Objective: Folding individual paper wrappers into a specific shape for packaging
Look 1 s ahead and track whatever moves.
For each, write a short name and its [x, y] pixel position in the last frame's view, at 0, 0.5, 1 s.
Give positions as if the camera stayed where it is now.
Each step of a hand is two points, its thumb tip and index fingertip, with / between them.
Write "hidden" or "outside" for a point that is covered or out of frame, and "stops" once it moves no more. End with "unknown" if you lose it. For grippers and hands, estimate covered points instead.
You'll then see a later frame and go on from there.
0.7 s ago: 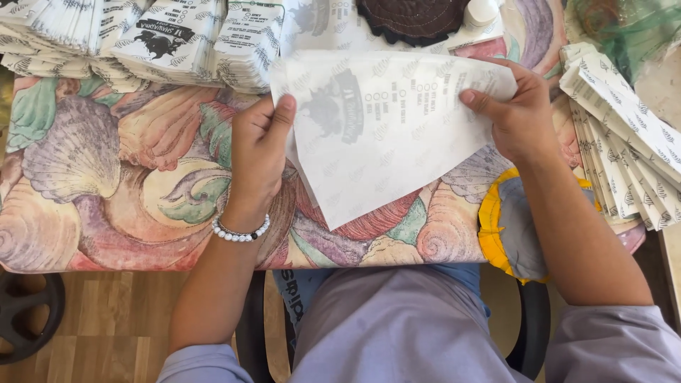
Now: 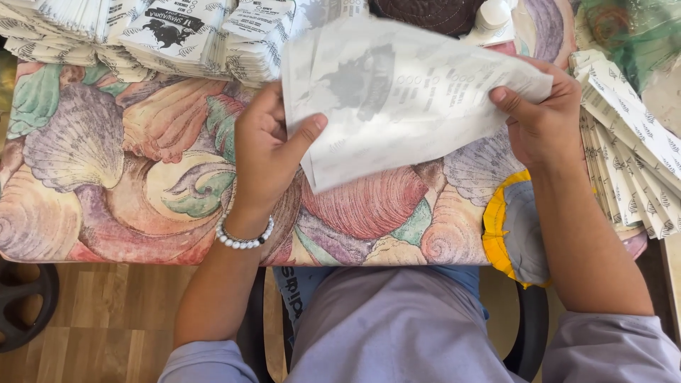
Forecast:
stack of white printed paper wrappers: [396, 98] [399, 125] [384, 103]
left hand: [322, 117]/[310, 87] [336, 139]/[332, 142] [320, 126]/[313, 97]
right hand: [492, 94]/[501, 61] [489, 94]/[496, 73] [465, 104]/[500, 43]

